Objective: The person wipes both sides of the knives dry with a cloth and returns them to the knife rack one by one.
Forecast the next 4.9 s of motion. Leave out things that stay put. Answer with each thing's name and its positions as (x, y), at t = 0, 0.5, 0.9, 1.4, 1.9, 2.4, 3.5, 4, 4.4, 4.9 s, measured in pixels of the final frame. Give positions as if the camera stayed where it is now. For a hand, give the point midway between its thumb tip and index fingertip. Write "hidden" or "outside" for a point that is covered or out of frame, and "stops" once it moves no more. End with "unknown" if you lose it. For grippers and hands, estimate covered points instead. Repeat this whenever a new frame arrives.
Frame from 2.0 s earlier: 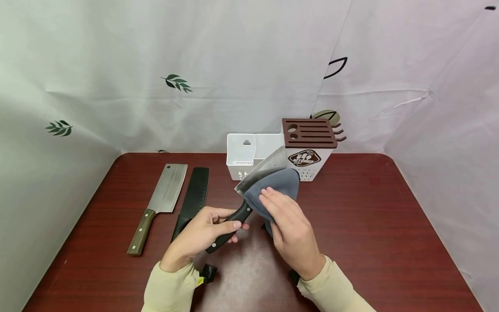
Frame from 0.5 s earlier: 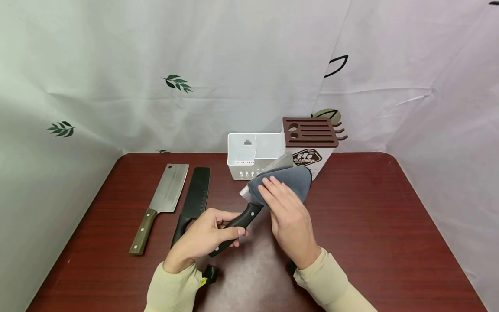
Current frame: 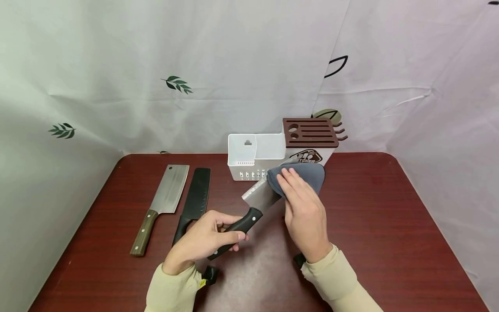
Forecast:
steel knife with black riveted handle: (258, 201) (257, 199) (250, 192) (248, 190) (248, 191) (253, 195) (262, 200) (264, 204) (266, 205) (260, 202)
blue-gray cloth: (300, 178) (297, 178) (290, 179) (277, 185) (270, 191) (269, 198) (271, 203) (288, 197) (303, 191) (301, 190)
left hand: (245, 234) (241, 234) (236, 228) (236, 223) (241, 225) (246, 229) (249, 236) (250, 233) (251, 236) (246, 236)
right hand: (280, 185) (295, 178) (285, 183) (267, 197) (259, 201) (258, 204) (267, 196) (290, 183) (308, 175) (301, 178)

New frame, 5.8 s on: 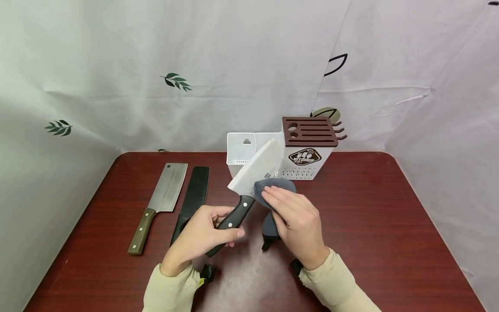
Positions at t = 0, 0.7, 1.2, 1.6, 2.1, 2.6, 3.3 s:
steel knife with black riveted handle: (248, 187) (243, 186) (240, 184) (234, 178) (231, 156) (245, 130) hidden
blue-gray cloth: (271, 199) (278, 207) (284, 205) (286, 204) (287, 204) (287, 204) hidden
left hand: (240, 232) (232, 228) (226, 216) (219, 212) (209, 183) (217, 143) unknown
right hand: (265, 199) (273, 193) (281, 188) (284, 186) stops

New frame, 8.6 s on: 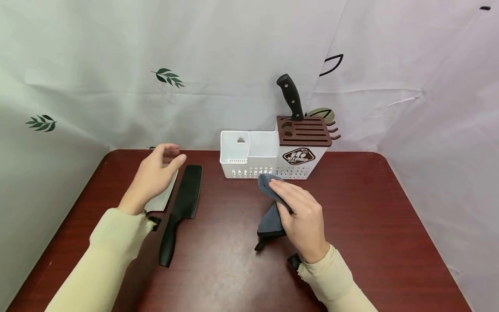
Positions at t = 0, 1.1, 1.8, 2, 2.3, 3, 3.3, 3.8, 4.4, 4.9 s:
steel cleaver with wooden handle: (157, 203) (157, 203) (153, 199) (153, 200) (153, 199) (150, 196) (149, 196) (146, 195) (156, 188) (173, 183)
left hand: (175, 150) (120, 222) (124, 233) (124, 233) (124, 232) (119, 224) (117, 224) (116, 226) (126, 221) (140, 217)

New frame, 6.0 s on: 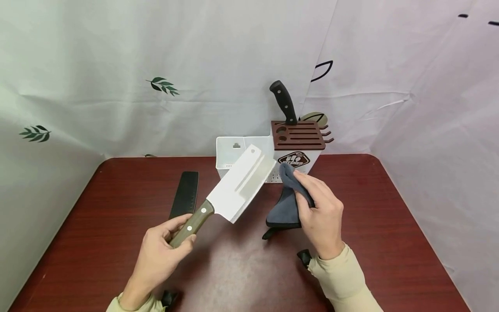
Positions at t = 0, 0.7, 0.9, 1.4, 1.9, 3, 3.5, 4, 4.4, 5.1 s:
blue-gray cloth: (288, 198) (290, 197) (288, 197) (289, 192) (284, 190) (265, 207) (258, 221) (267, 226) (284, 212) (295, 196)
steel cleaver with wooden handle: (226, 196) (248, 207) (251, 208) (255, 210) (251, 207) (246, 198) (249, 200) (254, 212) (256, 214) (251, 207)
left hand: (189, 228) (209, 240) (213, 242) (217, 242) (215, 240) (210, 233) (212, 237) (215, 241) (216, 242) (210, 239)
right hand: (293, 180) (292, 179) (289, 180) (280, 186) (272, 194) (247, 219) (245, 220) (263, 205) (282, 189) (294, 183)

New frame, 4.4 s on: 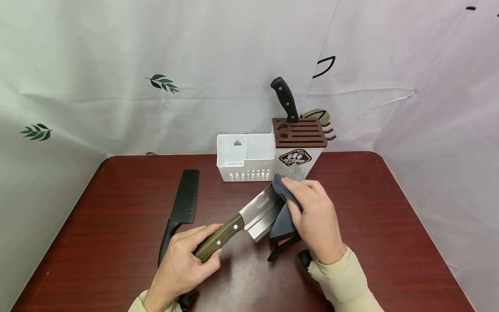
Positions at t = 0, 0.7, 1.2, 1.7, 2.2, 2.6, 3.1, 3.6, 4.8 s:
blue-gray cloth: (285, 211) (296, 195) (292, 187) (290, 195) (273, 212) (265, 226) (264, 229) (279, 214) (272, 218)
steel cleaver with wooden handle: (257, 213) (252, 206) (247, 202) (245, 200) (242, 197) (245, 198) (248, 203) (252, 206) (236, 194)
left hand: (216, 241) (211, 237) (207, 235) (205, 234) (204, 231) (206, 233) (209, 237) (210, 238) (197, 228)
right hand: (283, 188) (295, 181) (286, 191) (287, 193) (267, 212) (255, 217) (262, 205) (282, 190) (269, 200)

